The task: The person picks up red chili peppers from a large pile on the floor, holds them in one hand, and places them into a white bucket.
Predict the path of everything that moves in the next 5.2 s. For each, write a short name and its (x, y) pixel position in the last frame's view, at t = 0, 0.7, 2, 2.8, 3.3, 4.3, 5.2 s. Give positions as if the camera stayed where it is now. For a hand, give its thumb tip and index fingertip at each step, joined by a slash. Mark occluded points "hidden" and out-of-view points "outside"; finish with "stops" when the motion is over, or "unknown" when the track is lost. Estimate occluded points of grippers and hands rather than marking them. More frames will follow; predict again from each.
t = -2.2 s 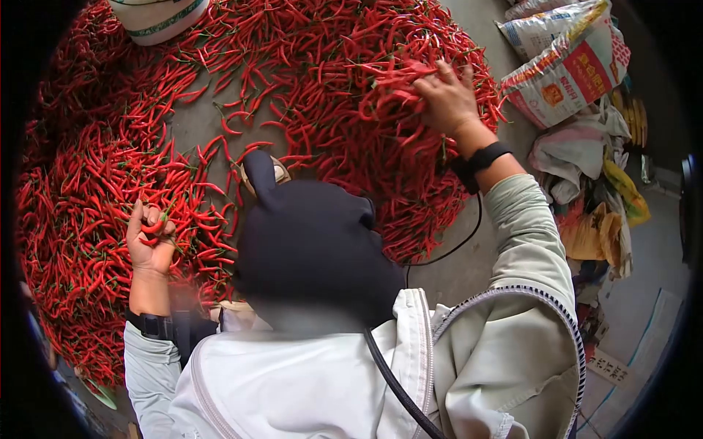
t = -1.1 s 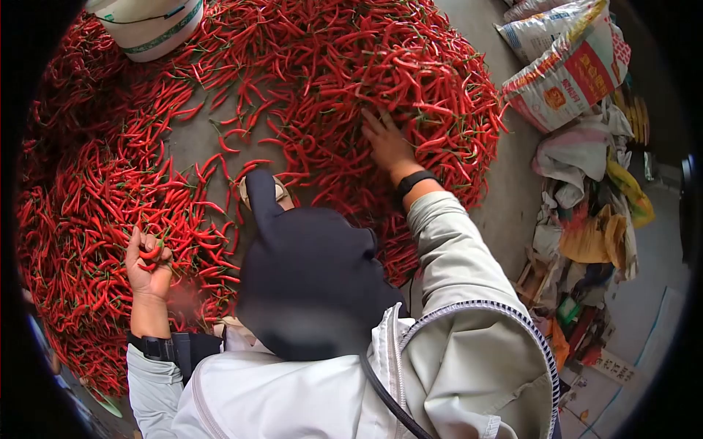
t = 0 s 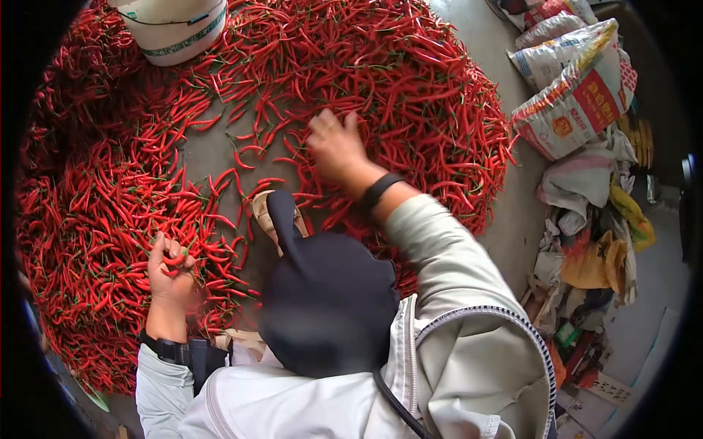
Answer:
handful of red chili peppers: (175, 260) (160, 274) (160, 278) (162, 268) (162, 271) stops
left hand: (157, 233)/(163, 247) (144, 248)/(150, 262) (143, 246)/(150, 261) (147, 238)/(153, 251) (146, 242)/(152, 255) stops
right hand: (326, 148)/(321, 133) (405, 163)/(403, 153) (353, 167)/(350, 160) (444, 130)/(445, 106) (343, 116)/(341, 105) (338, 186)/(325, 173) (332, 126)/(324, 104)

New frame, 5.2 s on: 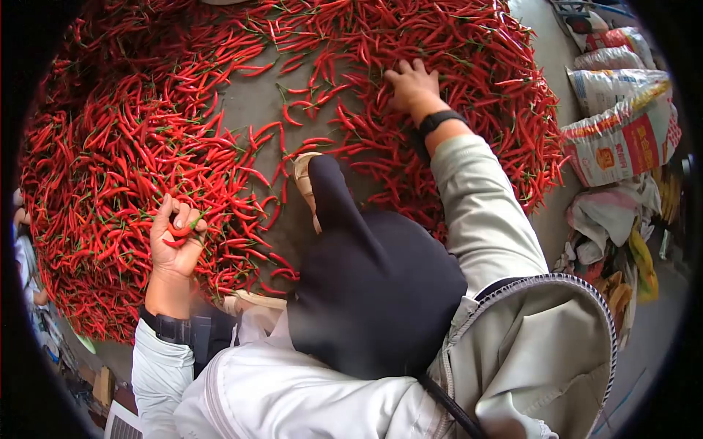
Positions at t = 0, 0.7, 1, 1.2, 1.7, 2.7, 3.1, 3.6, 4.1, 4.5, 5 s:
handful of red chili peppers: (181, 230) (189, 226) (184, 230) (185, 233) (191, 225) (228, 204) (207, 219) (184, 229) (177, 230) stops
small red chili pepper: hidden hidden hidden hidden (364, 114) (216, 169) hidden hidden hidden hidden hidden
left hand: (166, 195)/(172, 210) (174, 190)/(180, 203) (171, 194)/(178, 209) (171, 197)/(179, 211) (178, 189)/(186, 203) (240, 169)/(240, 162) (196, 180)/(210, 189) (172, 193)/(182, 199) (167, 198)/(177, 201) stops
right hand: (398, 99)/(393, 74) (367, 121)/(366, 119) (360, 118)/(361, 120) (363, 117)/(361, 119) (355, 114)/(359, 112) (230, 166)/(229, 158) (380, 93)/(390, 65) (425, 157)/(422, 150) (379, 163)/(374, 150) (368, 156)/(362, 144) (393, 140)/(392, 135)

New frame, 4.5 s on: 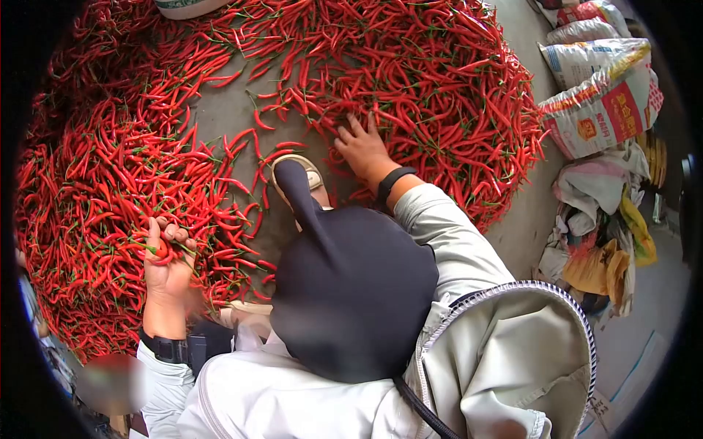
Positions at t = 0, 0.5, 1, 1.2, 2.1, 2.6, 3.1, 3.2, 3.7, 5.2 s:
handful of red chili peppers: (161, 250) (161, 250) (154, 257) (155, 260) (162, 258) (202, 216) (178, 240) (175, 247) (181, 236) (156, 262)
red chili pepper: hidden hidden hidden hidden hidden (203, 161) (175, 233) (170, 240) (179, 232) hidden
left hand: (151, 221)/(161, 220) (150, 219)/(160, 217) (142, 224)/(151, 224) (141, 228)/(149, 226) (150, 226)/(159, 223) (199, 162)/(211, 156) (164, 197)/(170, 207) (161, 203)/(165, 214) (172, 198)/(174, 195) (151, 244)/(155, 229)
right hand: (343, 152)/(336, 141) (366, 133)/(365, 128) (334, 120)/(326, 107) (356, 122)/(352, 116) (323, 131)/(326, 128) (234, 163)/(231, 147) (342, 141)/(340, 139) (343, 135)/(341, 131) (343, 101)/(343, 95) (395, 71)/(389, 57)

